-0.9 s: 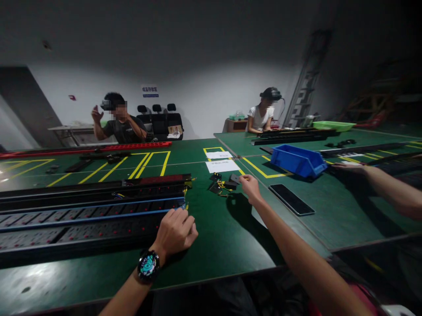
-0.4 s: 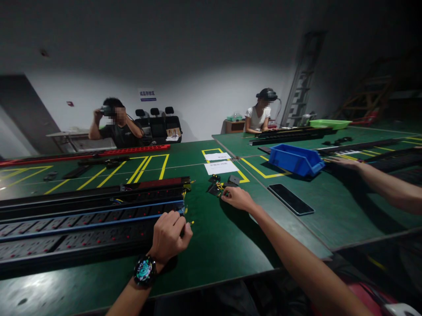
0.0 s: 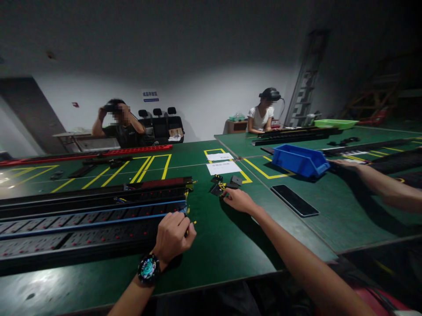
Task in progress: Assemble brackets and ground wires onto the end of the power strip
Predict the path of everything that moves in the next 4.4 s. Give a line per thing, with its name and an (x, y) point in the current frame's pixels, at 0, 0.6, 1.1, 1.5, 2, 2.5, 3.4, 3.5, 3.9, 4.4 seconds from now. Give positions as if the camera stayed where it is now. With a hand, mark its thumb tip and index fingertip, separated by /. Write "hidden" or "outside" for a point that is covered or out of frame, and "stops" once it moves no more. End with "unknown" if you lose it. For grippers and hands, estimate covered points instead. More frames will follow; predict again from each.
left hand: (190, 222)/(188, 232) (191, 224)/(187, 233) (191, 224)/(187, 233) (191, 223)/(187, 234) (191, 223)/(187, 233) (190, 223)/(187, 233) (188, 231)/(183, 248) (188, 233)/(182, 249) (188, 228)/(183, 244) (188, 227)/(183, 242)

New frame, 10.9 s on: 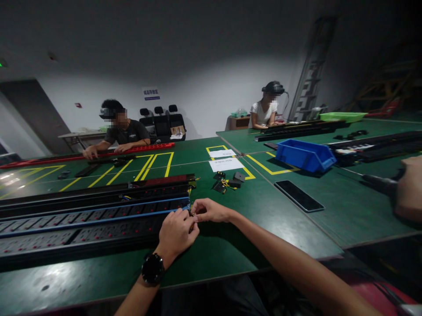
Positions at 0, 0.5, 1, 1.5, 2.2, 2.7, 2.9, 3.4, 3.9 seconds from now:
left hand: (194, 223)/(193, 225) (193, 221)/(191, 226) (193, 222)/(192, 225) (192, 224)/(191, 225) (193, 223)/(192, 224) (193, 222)/(189, 218) (193, 223)/(189, 219) (189, 219)/(195, 214) (189, 217)/(189, 217)

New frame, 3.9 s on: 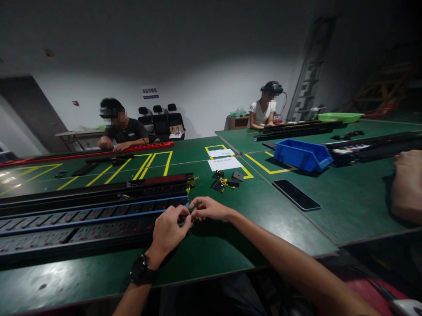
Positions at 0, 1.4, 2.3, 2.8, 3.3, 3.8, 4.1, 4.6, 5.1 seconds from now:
black mounting bracket: (217, 186) (217, 186) (217, 186) (217, 186) (217, 186) (216, 186) (206, 194) (207, 197) (207, 204)
left hand: (187, 216)/(187, 216) (193, 221)/(190, 218) stops
right hand: (192, 216)/(190, 209) (196, 220)/(196, 218) (196, 219)/(196, 219) (196, 219)/(195, 218) (197, 209)/(197, 209) (212, 193)/(209, 182) (205, 197)/(204, 193) (205, 197)/(203, 195) (203, 203)/(200, 201)

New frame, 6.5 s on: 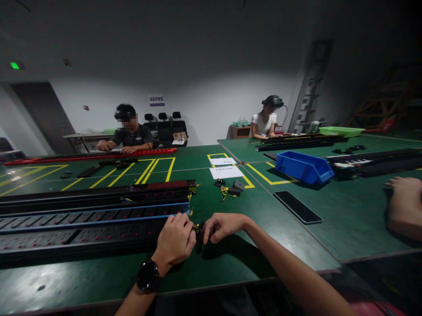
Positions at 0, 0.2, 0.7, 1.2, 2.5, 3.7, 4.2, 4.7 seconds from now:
right hand: (212, 246)/(205, 247) (214, 247)/(206, 247) (200, 229)/(201, 223) (199, 228)/(201, 225) (200, 230)/(201, 224) (200, 230)/(200, 224) (200, 230)/(200, 224) (222, 201)/(219, 194)

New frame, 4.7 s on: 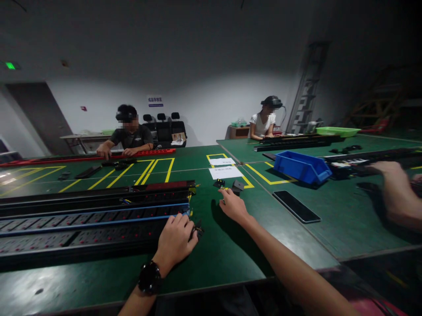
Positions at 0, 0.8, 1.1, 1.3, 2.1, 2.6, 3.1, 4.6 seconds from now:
left hand: (195, 231)/(192, 230) (195, 231)/(192, 231) (195, 231)/(192, 231) (195, 231)/(192, 231) (196, 221)/(197, 219) (184, 193)/(184, 193) (185, 194)/(185, 194) (190, 195)/(191, 194)
right hand: (222, 201)/(218, 194) (218, 202)/(216, 203) (218, 205)/(215, 207) (217, 208)/(214, 210) (199, 215)/(202, 213) (198, 204)/(197, 196) (196, 204)/(190, 194) (199, 202)/(194, 192)

